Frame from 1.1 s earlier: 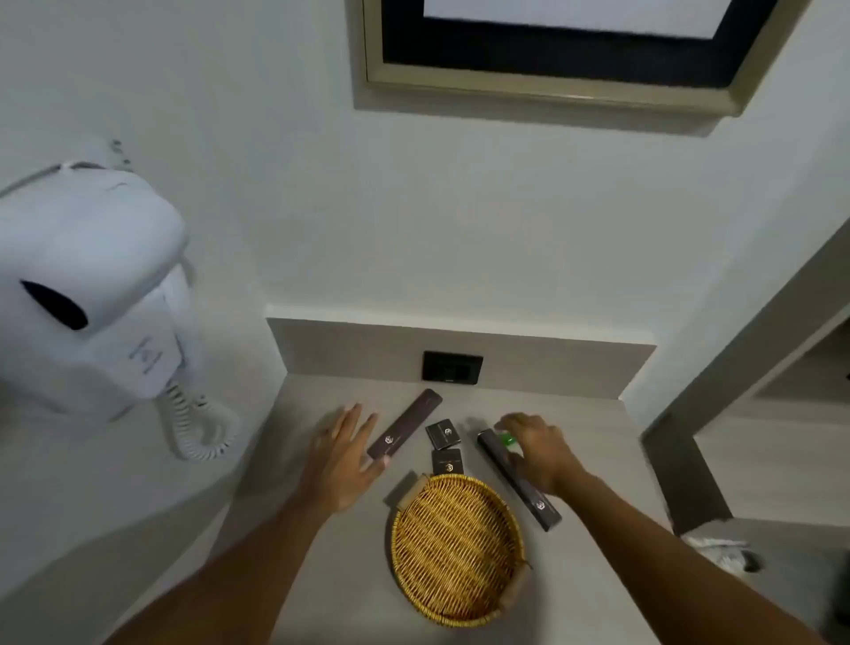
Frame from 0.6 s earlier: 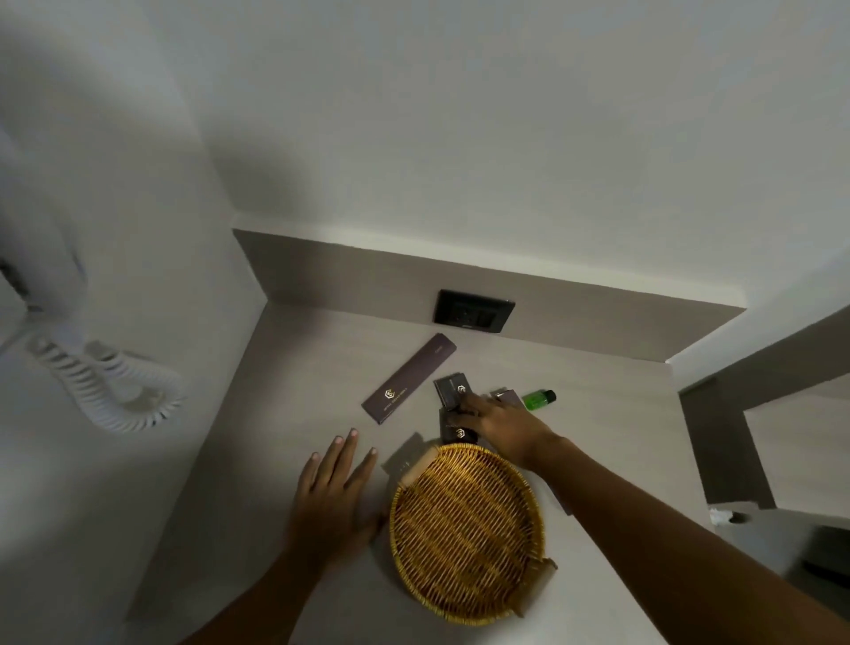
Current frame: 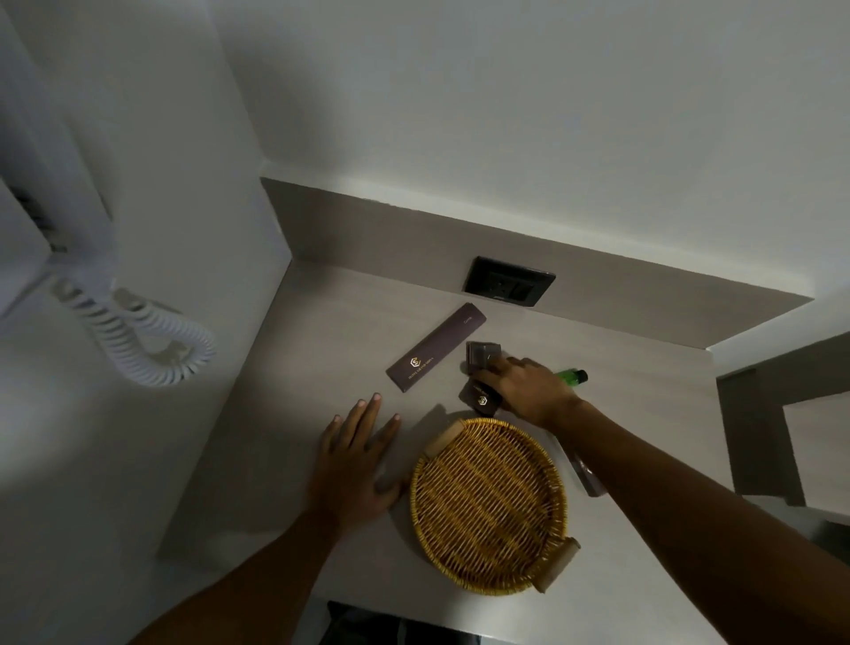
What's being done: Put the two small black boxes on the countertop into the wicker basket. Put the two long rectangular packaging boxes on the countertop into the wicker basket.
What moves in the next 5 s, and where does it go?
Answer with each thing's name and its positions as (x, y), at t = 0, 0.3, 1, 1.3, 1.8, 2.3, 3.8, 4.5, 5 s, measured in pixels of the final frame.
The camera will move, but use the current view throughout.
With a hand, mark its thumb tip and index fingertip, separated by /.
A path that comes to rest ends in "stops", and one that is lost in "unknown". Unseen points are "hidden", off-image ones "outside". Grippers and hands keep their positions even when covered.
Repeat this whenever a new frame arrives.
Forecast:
small black square box: (482, 398) (491, 414) (444, 531) stops
small black square box: (483, 356) (483, 356) (483, 356) (483, 356) (485, 361) (484, 373) (475, 511) stops
long dark narrow box: (568, 444) (568, 444) (568, 444) (568, 444) (568, 444) (568, 444) (584, 428) (519, 545) (502, 515)
right hand: (495, 402)/(473, 363) (498, 440)/(498, 388) (458, 565)/(448, 503) (501, 402)/(499, 371) (475, 365)/(490, 337) (499, 382)/(479, 347) (625, 483)/(630, 461) (584, 522)/(559, 496) (470, 378)/(493, 364)

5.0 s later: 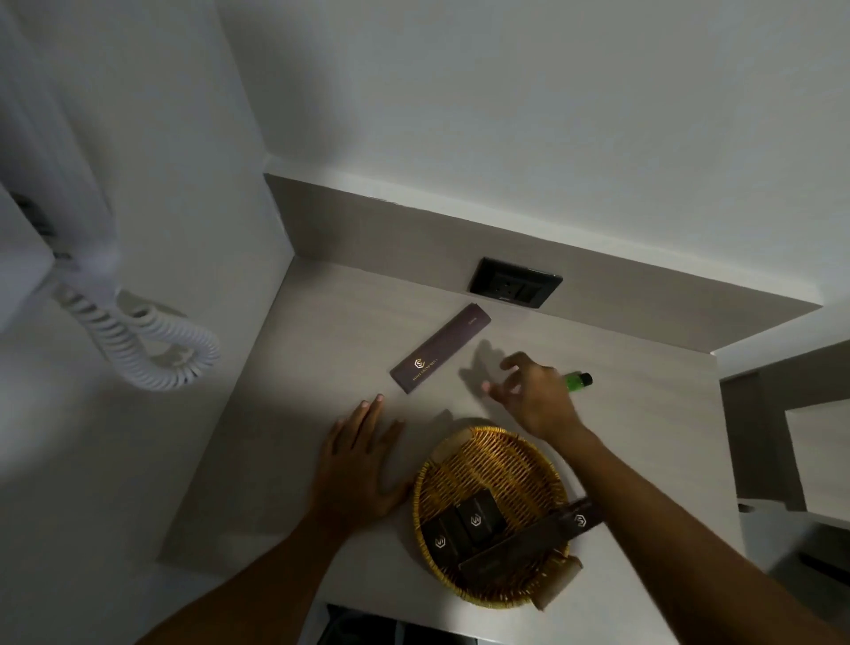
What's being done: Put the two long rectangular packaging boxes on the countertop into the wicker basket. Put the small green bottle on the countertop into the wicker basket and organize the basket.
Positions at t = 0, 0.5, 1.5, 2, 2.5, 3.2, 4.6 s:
long flat purple-brown box: (440, 347) (429, 334) (487, 468) stops
small green bottle: (576, 380) (576, 380) (576, 380) (570, 385) (517, 494) (515, 506) (510, 470)
round wicker basket: (491, 516) (491, 516) (491, 516) (491, 516) (491, 516) (491, 516) (511, 517)
left hand: (411, 480)/(396, 419) (412, 482)/(398, 413) (413, 479)/(397, 419) (411, 477)/(397, 417) (408, 486)/(397, 417) (412, 481)/(397, 417) (435, 477)/(419, 490)
right hand: (476, 382)/(499, 367) (405, 362)/(448, 345) (525, 448)/(498, 424) (578, 396)/(569, 373) (517, 503)/(506, 475) (525, 517)/(528, 480) (581, 495)/(574, 490)

